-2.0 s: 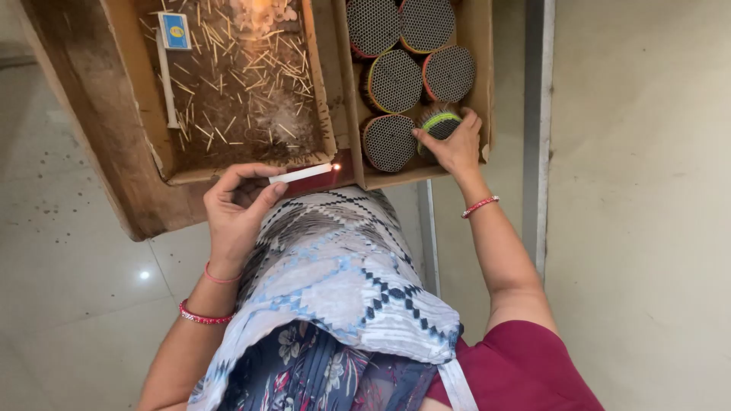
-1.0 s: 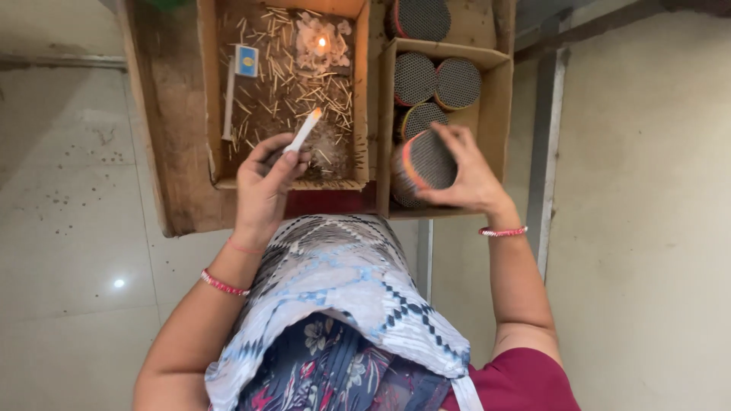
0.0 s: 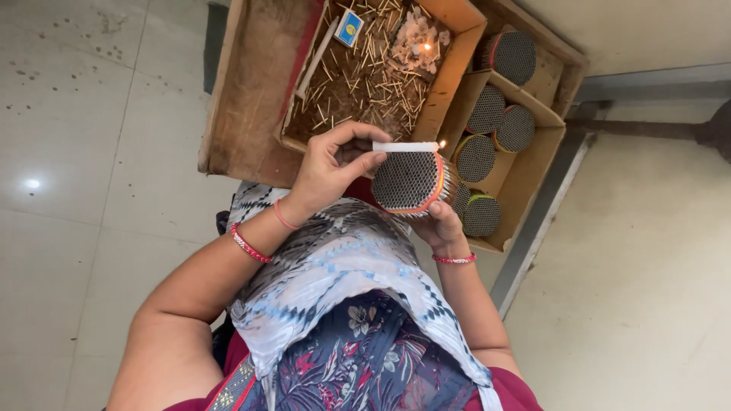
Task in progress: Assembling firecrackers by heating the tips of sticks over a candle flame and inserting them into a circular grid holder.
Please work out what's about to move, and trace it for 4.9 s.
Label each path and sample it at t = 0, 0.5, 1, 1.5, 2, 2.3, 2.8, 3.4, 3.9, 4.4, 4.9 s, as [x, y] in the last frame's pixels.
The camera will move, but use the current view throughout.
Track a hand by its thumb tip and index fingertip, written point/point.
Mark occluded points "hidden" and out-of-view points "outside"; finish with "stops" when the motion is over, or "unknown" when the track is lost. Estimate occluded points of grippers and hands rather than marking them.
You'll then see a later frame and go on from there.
lit white candle: [405, 147] [388, 148] [381, 142] [377, 143] [379, 149] [374, 144] [382, 148] [380, 149] [380, 144] [379, 143] [388, 154]
round firecracker bundle with orange bands: [412, 182] [422, 181] [424, 182] [422, 181] [423, 180] [425, 180] [424, 180] [428, 176] [429, 177] [428, 177] [432, 172]
left hand: [380, 155]/[383, 137] [368, 154]/[369, 137] [363, 150]/[363, 134] [359, 152]/[358, 136] [360, 159]/[360, 144] [357, 154]/[357, 138] [363, 157]/[363, 141] [361, 158]/[362, 143] [360, 154]/[362, 138] [362, 153]/[364, 137] [369, 162]/[371, 146]
right hand: [432, 204]/[405, 174] [457, 184]/[423, 166] [455, 183]/[426, 168] [452, 181]/[425, 167] [452, 179]/[427, 166] [455, 181]/[428, 166] [453, 179]/[428, 165] [456, 176]/[431, 163] [458, 177]/[432, 161] [456, 175]/[433, 162] [459, 168]/[436, 156]

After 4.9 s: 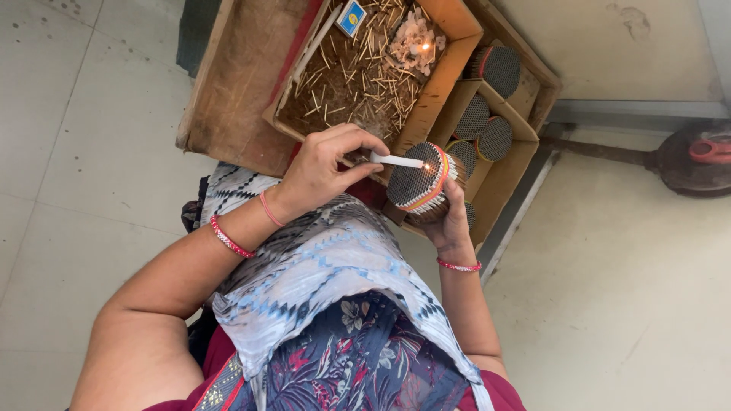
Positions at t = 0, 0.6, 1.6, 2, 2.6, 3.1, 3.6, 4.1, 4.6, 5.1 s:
lit white candle: [397, 161] [381, 147] [382, 149] [396, 156] [394, 159] [382, 149] [394, 158] [400, 166] [386, 155] [394, 160]
round firecracker bundle with orange bands: [424, 180] [424, 180] [428, 177] [432, 175] [435, 172] [436, 174] [435, 173] [436, 171] stops
left hand: [377, 167]/[382, 151] [364, 155]/[367, 139] [364, 156]/[367, 140] [373, 163]/[378, 147] [375, 166]/[380, 151] [365, 156]/[368, 140] [375, 164]/[378, 148] [379, 172]/[385, 156] [372, 163]/[374, 148] [376, 165]/[380, 150]
right hand: [452, 179]/[427, 164] [455, 181]/[428, 165] [455, 180]/[434, 162] [457, 179]/[436, 161] [460, 175]/[439, 159] [462, 180]/[441, 162] [462, 178]/[439, 160] [461, 172]/[441, 159] stops

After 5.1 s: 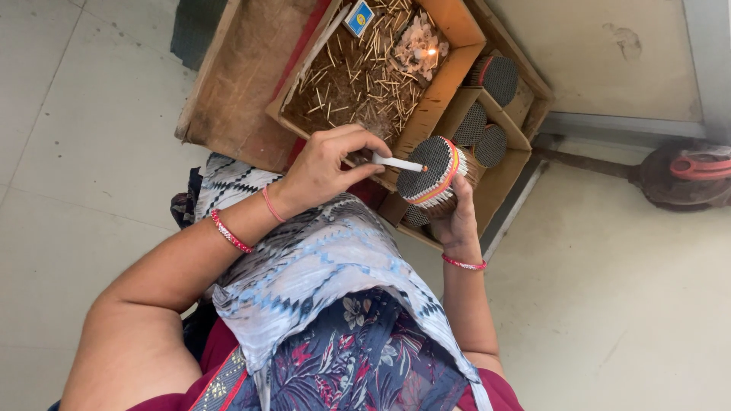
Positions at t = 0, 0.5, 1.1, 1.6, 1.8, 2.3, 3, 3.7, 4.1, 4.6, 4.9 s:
lit white candle: [397, 163] [394, 160] [388, 155] [399, 164] [394, 160] [387, 154] [390, 147] [404, 162] [400, 161] [393, 151] [399, 159]
round firecracker bundle with orange bands: [435, 174] [437, 174] [441, 174] [444, 171] [444, 172] [446, 175] [447, 176] [456, 168] stops
left hand: [380, 167]/[384, 153] [378, 167]/[383, 151] [368, 156]/[373, 140] [376, 163]/[384, 148] [374, 160]/[379, 147] [368, 154]/[373, 140] [370, 147]/[374, 133] [382, 161]/[388, 147] [379, 161]/[386, 147] [374, 152]/[379, 139] [378, 159]/[385, 146]
right hand: [462, 177]/[438, 160] [464, 176]/[439, 160] [471, 177]/[448, 158] [472, 176]/[450, 159] [473, 178]/[452, 159] [474, 184]/[454, 161] [476, 186]/[454, 166] [480, 174]/[458, 157] stops

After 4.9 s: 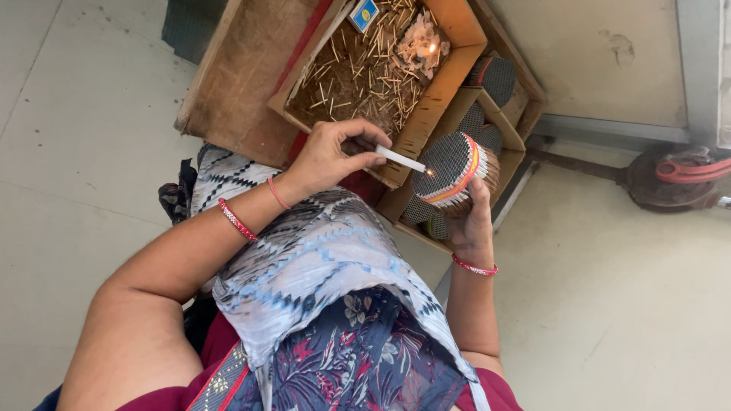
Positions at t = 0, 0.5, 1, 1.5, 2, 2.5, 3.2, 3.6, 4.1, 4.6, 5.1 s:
round firecracker bundle with orange bands: [452, 171] [457, 167] [456, 167] [457, 170] [457, 171] [459, 168] [460, 168] [463, 167] stops
right hand: [480, 180]/[458, 160] [485, 175]/[463, 156] [482, 173]/[461, 156] [486, 178]/[465, 157] [488, 181]/[466, 158] [490, 176]/[467, 152] [490, 177]/[467, 154] [490, 174]/[467, 152] [491, 175]/[469, 153] [492, 172]/[470, 152] [496, 172]/[474, 152]

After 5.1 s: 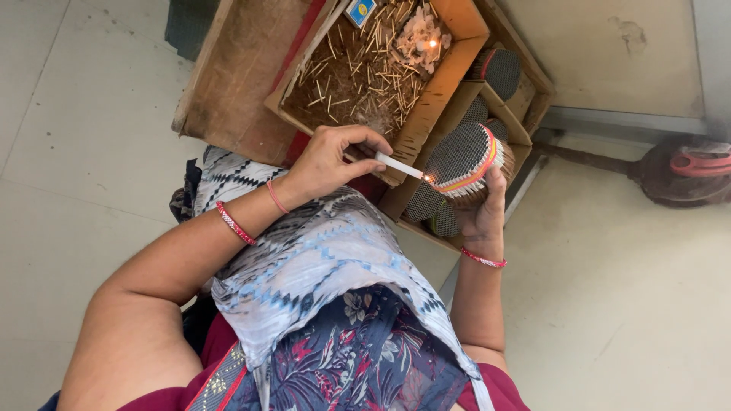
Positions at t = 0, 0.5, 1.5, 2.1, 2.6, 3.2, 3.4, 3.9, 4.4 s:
lit white candle: [399, 166] [392, 153] [395, 159] [398, 136] [393, 139] [406, 132] [407, 137] [406, 139] [412, 154]
round firecracker bundle with orange bands: [467, 162] [462, 164] [467, 166] [447, 174] [445, 175] [436, 180] [438, 177] [439, 176] [443, 174]
left hand: [380, 166]/[386, 152] [376, 156]/[380, 142] [378, 160]/[384, 146] [378, 140]/[382, 124] [374, 142]/[379, 126] [385, 136]/[389, 120] [386, 141]/[389, 124] [384, 143]/[388, 127] [391, 156]/[397, 140]
right hand: [497, 168]/[475, 148] [496, 171]/[472, 149] [501, 173]/[474, 151] [483, 181]/[459, 156] [479, 183]/[455, 158] [467, 185]/[444, 164] [467, 182]/[444, 161] stops

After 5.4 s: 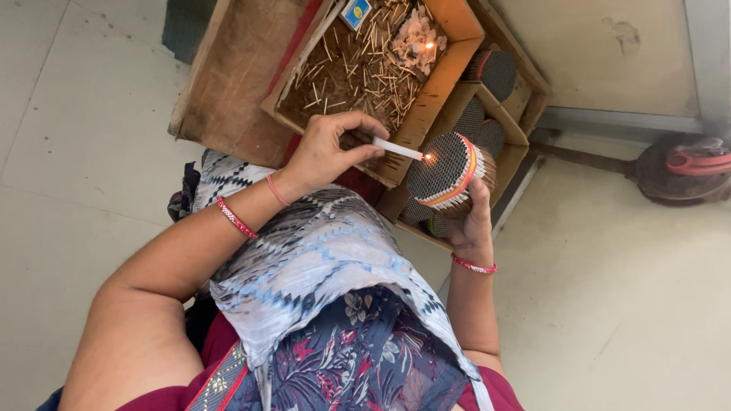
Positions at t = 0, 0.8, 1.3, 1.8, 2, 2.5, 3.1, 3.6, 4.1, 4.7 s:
lit white candle: [397, 150] [407, 158] [403, 163] [400, 160] [404, 169] [399, 173] [400, 135] [403, 129] [411, 139] [411, 154]
round firecracker bundle with orange bands: [448, 172] [449, 172] [453, 173] [455, 173] [462, 169] [463, 167] [446, 176] [436, 179] stops
left hand: [379, 151]/[383, 135] [387, 160]/[393, 146] [381, 164]/[389, 148] [379, 161]/[385, 145] [382, 168]/[389, 154] [378, 173]/[385, 159] [379, 139]/[383, 123] [384, 134]/[387, 117] [391, 142]/[395, 126] [390, 154]/[396, 140]
right hand: [479, 180]/[455, 158] [481, 179]/[456, 158] [484, 180]/[461, 158] [489, 180]/[463, 158] [491, 174]/[467, 153] [498, 173]/[474, 149] [484, 180]/[458, 156] [468, 185]/[443, 164] stops

